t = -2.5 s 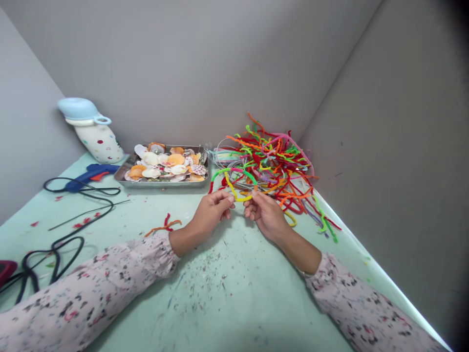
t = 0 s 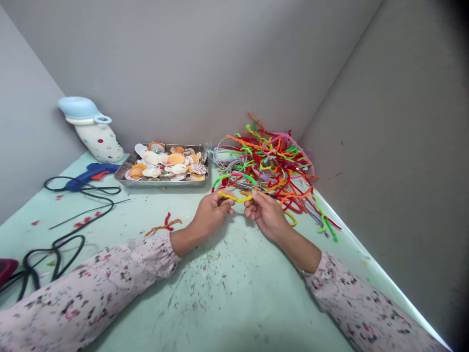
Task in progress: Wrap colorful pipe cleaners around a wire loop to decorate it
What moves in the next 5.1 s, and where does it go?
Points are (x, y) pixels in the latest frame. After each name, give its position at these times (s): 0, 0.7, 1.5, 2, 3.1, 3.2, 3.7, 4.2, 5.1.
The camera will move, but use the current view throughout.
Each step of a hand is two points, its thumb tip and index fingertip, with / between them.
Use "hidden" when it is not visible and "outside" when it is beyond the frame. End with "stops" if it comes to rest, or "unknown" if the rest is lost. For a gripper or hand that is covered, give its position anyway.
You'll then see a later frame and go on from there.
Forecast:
left hand: (236, 201)/(237, 201) (237, 203)/(238, 203) (239, 204)/(239, 202) (238, 200)/(236, 206) (242, 204)/(238, 212) stops

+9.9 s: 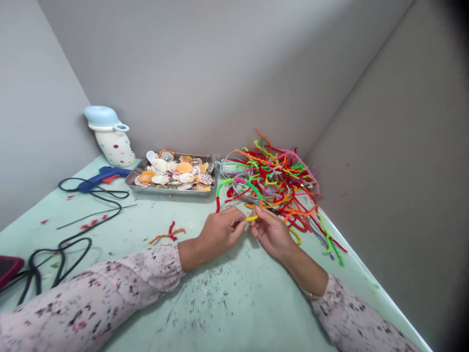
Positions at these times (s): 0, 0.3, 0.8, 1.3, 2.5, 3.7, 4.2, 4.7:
wire loop wrapped in colorful pipe cleaners: (240, 201) (238, 201) (239, 202) (238, 203) (254, 189) (251, 190) (248, 193) (245, 195)
left hand: (244, 223)/(246, 226) (244, 227)/(248, 230) (245, 225)/(247, 228) (244, 228)/(244, 232) (246, 214)/(245, 213) (247, 213)/(247, 215) stops

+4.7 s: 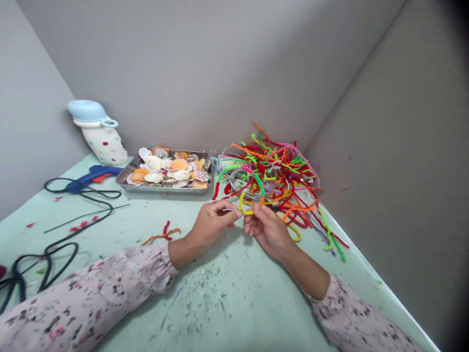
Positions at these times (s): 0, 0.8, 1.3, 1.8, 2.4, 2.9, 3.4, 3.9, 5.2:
wire loop wrapped in colorful pipe cleaners: (242, 192) (240, 196) (240, 198) stops

